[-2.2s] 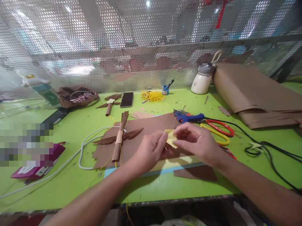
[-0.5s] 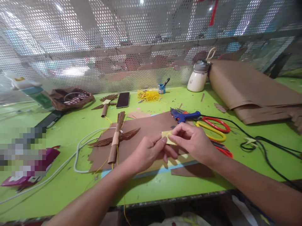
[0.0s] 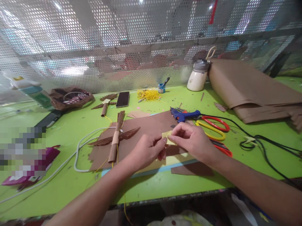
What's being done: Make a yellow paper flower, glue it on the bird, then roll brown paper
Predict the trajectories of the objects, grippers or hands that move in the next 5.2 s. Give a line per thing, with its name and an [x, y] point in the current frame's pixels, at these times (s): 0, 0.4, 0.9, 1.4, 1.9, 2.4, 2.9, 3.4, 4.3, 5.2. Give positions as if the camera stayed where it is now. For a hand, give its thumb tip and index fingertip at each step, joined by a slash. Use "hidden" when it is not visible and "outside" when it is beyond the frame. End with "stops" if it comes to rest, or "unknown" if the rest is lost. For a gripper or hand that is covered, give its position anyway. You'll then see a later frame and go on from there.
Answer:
small folded yellow paper: [168, 137] [168, 132] [168, 131] [165, 130] [165, 130] [166, 130] [165, 132] [168, 136] [168, 136] [171, 132]
left hand: [169, 139]/[166, 156] [165, 135]/[161, 149] [164, 135]/[160, 148] [163, 132]/[159, 146] [168, 138]/[166, 144] [167, 136]/[164, 142] [163, 137]/[160, 141] [170, 143]/[168, 151] [174, 141]/[172, 153] [173, 140]/[169, 148]
right hand: [167, 137]/[173, 139] [169, 136]/[167, 139] [167, 138]/[170, 141] [168, 135]/[173, 140] [168, 136]/[175, 140] [168, 137]/[171, 141] [176, 134]/[169, 123] [174, 138]/[176, 140] [170, 135]/[173, 136] [169, 136]/[176, 141]

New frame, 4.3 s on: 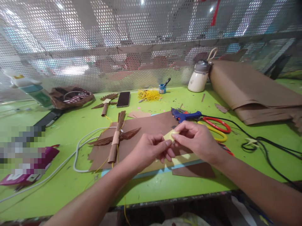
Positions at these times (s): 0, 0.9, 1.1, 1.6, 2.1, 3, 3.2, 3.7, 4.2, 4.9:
small folded yellow paper: [170, 136] [172, 133] [172, 133] [170, 137] [173, 140] [172, 139] [172, 139] [172, 141] [172, 144] [169, 134]
left hand: [176, 142]/[174, 154] [175, 141]/[170, 148] [175, 141]/[169, 148] [172, 144]/[171, 150] [168, 139]/[167, 142] [169, 141]/[171, 146] [171, 140]/[170, 147] [172, 141]/[171, 149] [170, 146]/[171, 149] [166, 135]/[163, 147]
right hand: [172, 136]/[175, 137] [171, 136]/[178, 142] [172, 136]/[179, 142] [175, 137]/[171, 135] [173, 140]/[172, 139] [175, 139]/[173, 137] [175, 139]/[173, 138] [174, 142]/[171, 140] [177, 146]/[172, 147] [172, 137]/[167, 134]

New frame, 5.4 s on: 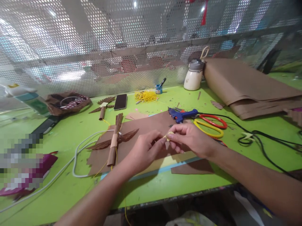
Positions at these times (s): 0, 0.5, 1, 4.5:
small folded yellow paper: [168, 135] [168, 131] [167, 134] [148, 122]
yellow-handled scissors: [205, 126] [205, 126] [205, 126] [237, 146]
red-handled scissors: [210, 121] [210, 121] [210, 121] [229, 168]
left hand: [166, 141]/[165, 147] [167, 137]/[167, 143] [169, 140]/[166, 148] [150, 128]/[150, 134]
right hand: [167, 136]/[170, 141] [165, 135]/[168, 138] [164, 137]/[171, 142] [225, 167]/[204, 147]

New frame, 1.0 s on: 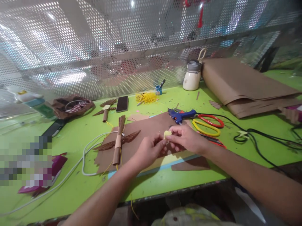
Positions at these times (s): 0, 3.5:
small folded yellow paper: [167, 134] [149, 124]
yellow-handled scissors: [202, 125] [229, 142]
red-handled scissors: [208, 120] [220, 164]
left hand: [169, 140]/[166, 147] [151, 130]/[152, 136]
right hand: [163, 137]/[171, 142] [217, 163]/[200, 145]

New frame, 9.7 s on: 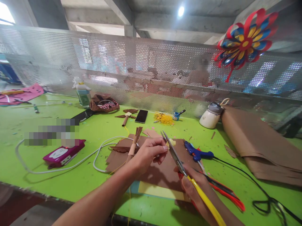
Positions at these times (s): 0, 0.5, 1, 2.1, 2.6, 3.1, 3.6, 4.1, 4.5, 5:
small folded yellow paper: [168, 145] [167, 145] [173, 146] [173, 154] [172, 153] [176, 152] [177, 151] [176, 149] [176, 152] [177, 152]
yellow-handled scissors: [187, 178] [194, 166] [199, 157] [202, 138] [205, 138] stops
red-handled scissors: [202, 173] [203, 163] [204, 156] hidden [212, 140] stops
left hand: [169, 147]/[163, 153] [169, 148]/[164, 153] [174, 151]/[173, 155] [176, 155]/[172, 160] [176, 154]/[171, 158] [177, 153]/[175, 159] [178, 154]/[179, 159] [177, 152]/[178, 158] [180, 156]/[179, 162] [179, 154]/[183, 161]

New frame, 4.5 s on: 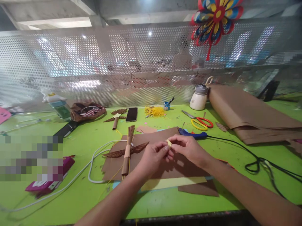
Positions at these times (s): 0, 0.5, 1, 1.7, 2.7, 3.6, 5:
left hand: [173, 147]/[174, 153] [171, 146]/[177, 151] [170, 150]/[172, 157] [169, 151]/[169, 155] [170, 144]/[168, 148] [172, 146]/[170, 149] [170, 148]/[167, 150]
right hand: [170, 146]/[166, 145] [171, 145]/[167, 145] [172, 147]/[170, 147] [174, 146]/[168, 145] [174, 144]/[171, 143] [176, 152]/[173, 152] [179, 140]/[179, 141]

